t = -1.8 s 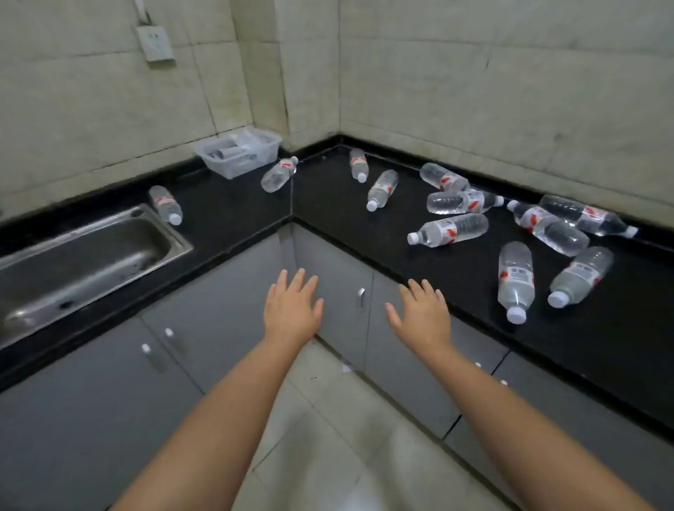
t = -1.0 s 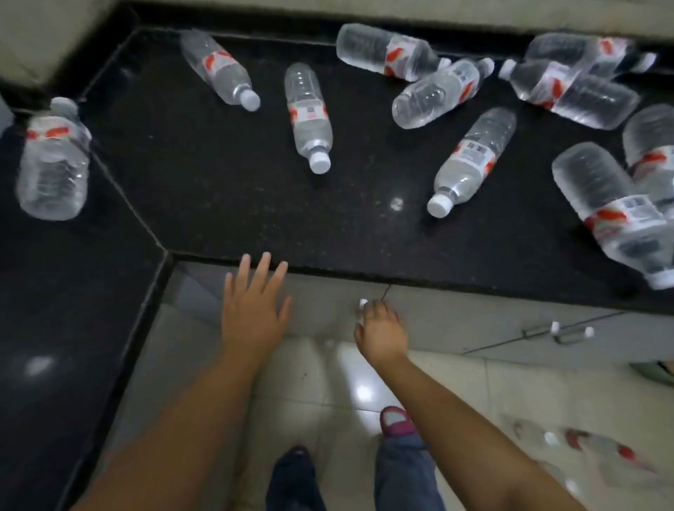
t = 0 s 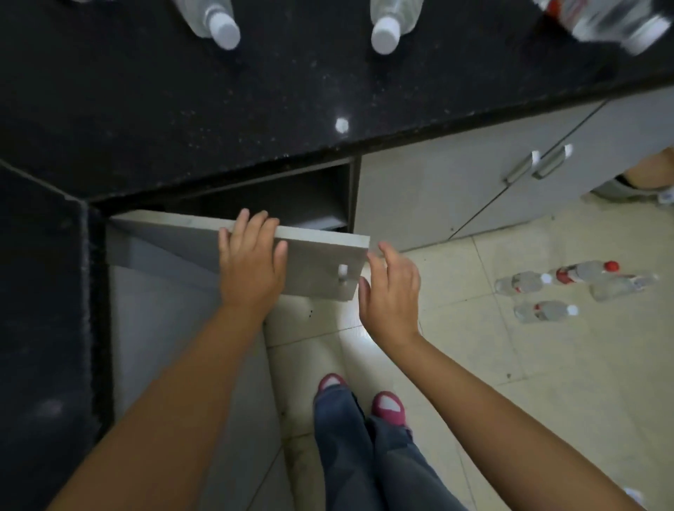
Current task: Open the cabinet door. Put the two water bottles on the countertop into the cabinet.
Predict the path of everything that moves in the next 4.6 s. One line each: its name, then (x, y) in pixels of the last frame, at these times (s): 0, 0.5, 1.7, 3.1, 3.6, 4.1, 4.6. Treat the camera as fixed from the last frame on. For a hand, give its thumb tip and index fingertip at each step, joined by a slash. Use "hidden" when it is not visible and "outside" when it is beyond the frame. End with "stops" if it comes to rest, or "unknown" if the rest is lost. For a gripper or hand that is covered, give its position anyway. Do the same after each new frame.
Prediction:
gray cabinet door: (286, 259) (226, 303) (195, 356) stops
left hand: (277, 239)/(270, 219) (210, 349)/(189, 308) (59, 375)/(20, 322) outside outside outside outside
right hand: (361, 282)/(369, 262) (305, 385)/(297, 356) (252, 323)/(242, 274) outside outside outside outside

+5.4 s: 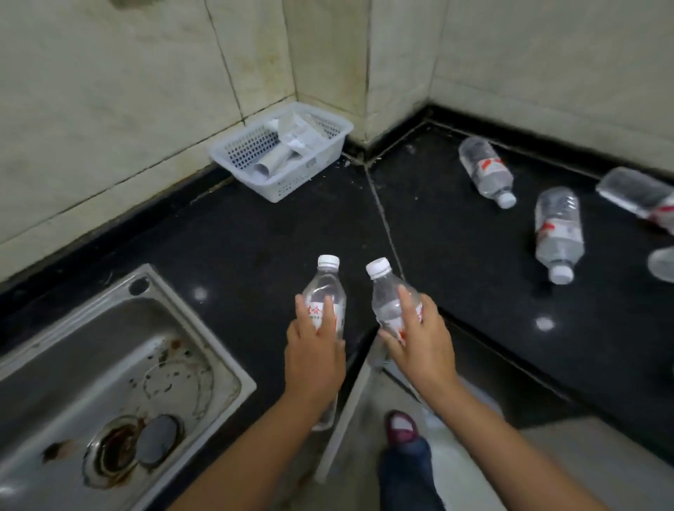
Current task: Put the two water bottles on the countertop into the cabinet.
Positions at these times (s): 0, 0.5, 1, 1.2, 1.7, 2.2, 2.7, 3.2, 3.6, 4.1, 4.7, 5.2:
clear water bottle with red label: (323, 332) (477, 393) (438, 398) (437, 391) (443, 366) (443, 359) (446, 315) (446, 315) (447, 327) stops
clear water bottle with red label: (405, 327) (600, 459) (482, 429) (474, 421) (478, 385) (478, 380) (464, 334) (464, 333) (470, 344) stops
left hand: (338, 336)/(319, 290) (463, 429)/(460, 377) (441, 386)/(431, 365) (445, 367)/(433, 347) (453, 347)/(443, 334) (447, 355)/(444, 340) (449, 307)/(456, 304) (446, 315)/(445, 300) (439, 346)/(448, 328) (503, 422)/(515, 389) outside (574, 229)/(565, 199)
right hand: (381, 340)/(396, 295) (509, 442)/(568, 417) (462, 392)/(490, 387) (467, 379)/(494, 374) (474, 352)/(503, 352) (465, 371)/(493, 363) (452, 324)/(477, 316) (458, 317)/(459, 306) (454, 355)/(468, 338) (524, 469)/(549, 441) outside outside

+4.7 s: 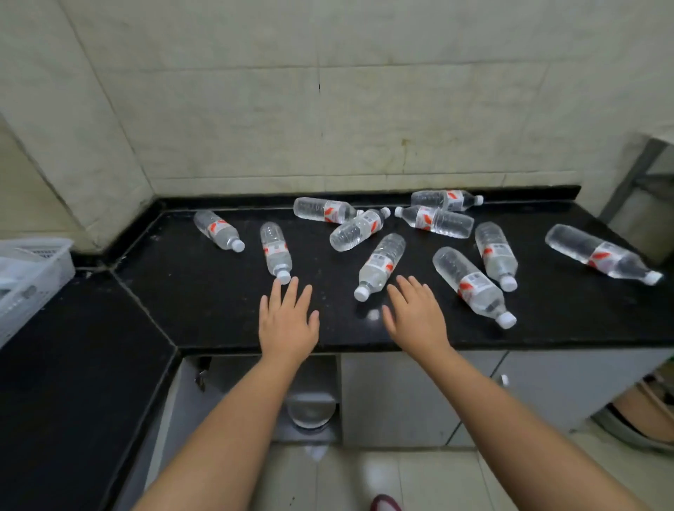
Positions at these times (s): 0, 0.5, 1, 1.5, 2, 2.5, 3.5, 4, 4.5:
clear water bottle with red label: (218, 230) (218, 230) (218, 230) (214, 248) (223, 268) (198, 336) (260, 379) (261, 368) (265, 369)
clear water bottle with red label: (276, 252) (276, 252) (271, 249) (289, 260) (286, 266) (270, 296) (297, 376) (292, 368) (297, 364)
left hand: (314, 307)/(305, 279) (252, 245)/(240, 230) (205, 231)/(217, 213) (224, 246)/(225, 234) (232, 255)/(224, 235) (214, 324)/(181, 303) (271, 379)/(250, 370) (275, 370)/(255, 361) (276, 382)/(258, 372)
right hand: (392, 325)/(397, 301) (319, 237)/(313, 219) (279, 257)/(256, 249) (263, 273)/(282, 252) (260, 272)/(256, 248) (257, 311)/(264, 265) (283, 382)/(303, 355) (286, 371)/(290, 353) (291, 384)/(303, 357)

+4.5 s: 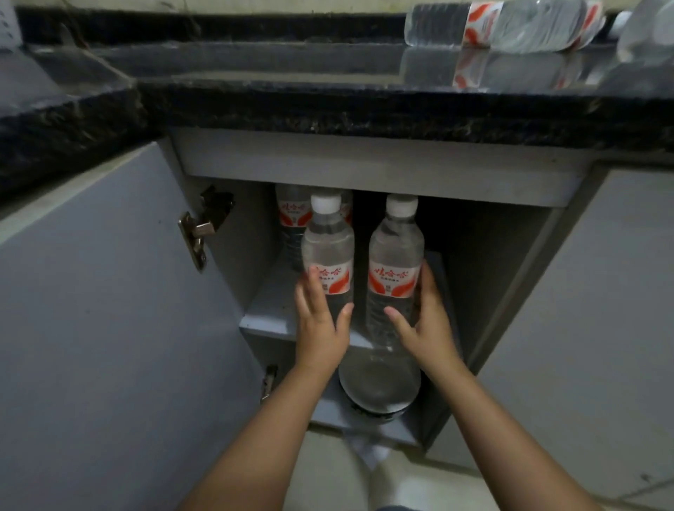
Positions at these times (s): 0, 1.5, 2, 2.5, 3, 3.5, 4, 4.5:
clear water bottle with red label: (330, 272) (368, 224) (369, 222) (380, 224) stops
clear water bottle with red label: (394, 274) (408, 230) (408, 227) (421, 214) stops
clear water bottle with red label: (673, 22) (673, 22) (673, 22) (673, 22) (673, 22) (673, 22) outside (594, 38)
left hand: (351, 299)/(322, 260) (364, 270)/(375, 254) (358, 289)/(373, 258) (351, 310)/(349, 279) outside outside outside (606, 38)/(631, 17)
right hand: (381, 306)/(412, 257) (406, 254)/(423, 233) (403, 258)/(426, 237) (393, 315)/(399, 294) outside outside outside outside

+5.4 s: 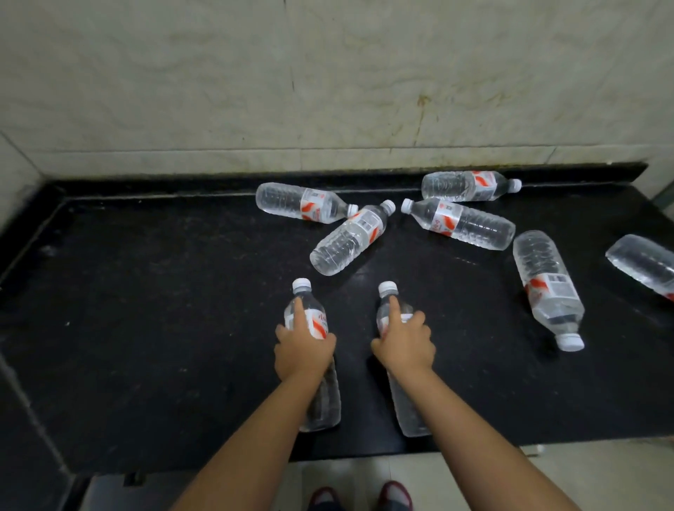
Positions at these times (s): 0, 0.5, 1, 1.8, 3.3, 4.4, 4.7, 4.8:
clear water bottle with red label: (313, 356) (311, 378) outside (232, 503) (204, 456) (197, 452) stops
clear water bottle with red label: (403, 358) (406, 387) outside (284, 507) (260, 429) (262, 433) (260, 428) (260, 439)
left hand: (331, 334)/(295, 298) (328, 355)/(298, 316) outside/(215, 479) (249, 498)/(214, 484) (216, 448)/(189, 454) (211, 435)/(170, 441) stops
right hand: (373, 336)/(391, 295) (373, 367)/(391, 320) outside/(328, 482) outside/(270, 483) (254, 431)/(259, 394) (245, 444)/(274, 404) (252, 437)/(270, 393) (246, 442)/(254, 401)

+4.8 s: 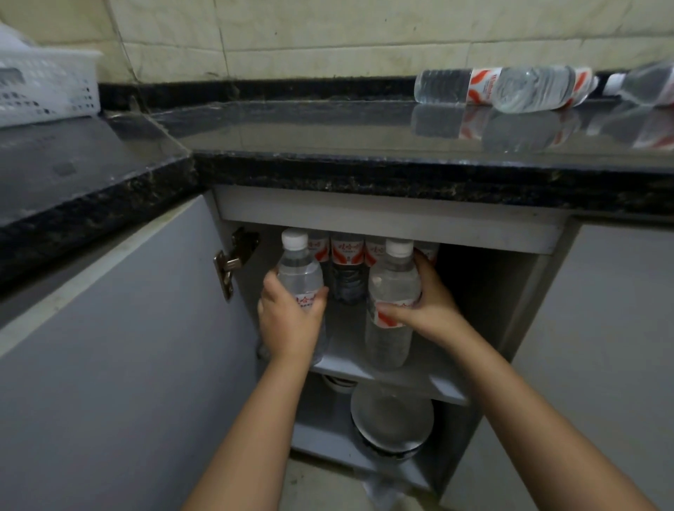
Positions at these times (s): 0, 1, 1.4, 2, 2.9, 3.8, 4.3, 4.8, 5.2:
clear water bottle with red label: (301, 300) (300, 272) (298, 274) (294, 269) hidden hidden hidden hidden hidden
clear water bottle with red label: (393, 306) (339, 275) (337, 276) (331, 273) hidden hidden hidden hidden hidden
clear water bottle with red label: (542, 89) (542, 89) (542, 89) (542, 89) (542, 89) (542, 89) (545, 88) (570, 106) (611, 116)
left hand: (323, 289)/(274, 272) (316, 300)/(284, 271) (306, 330)/(309, 297) (300, 333)/(304, 317) (663, 53)/(547, 34) outside (588, 88)/(563, 66) (605, 94)/(574, 68) (657, 97)/(600, 71)
right hand: (371, 304)/(393, 248) (329, 295)/(350, 259) (341, 295)/(353, 258) (335, 302)/(342, 272) outside outside outside outside outside

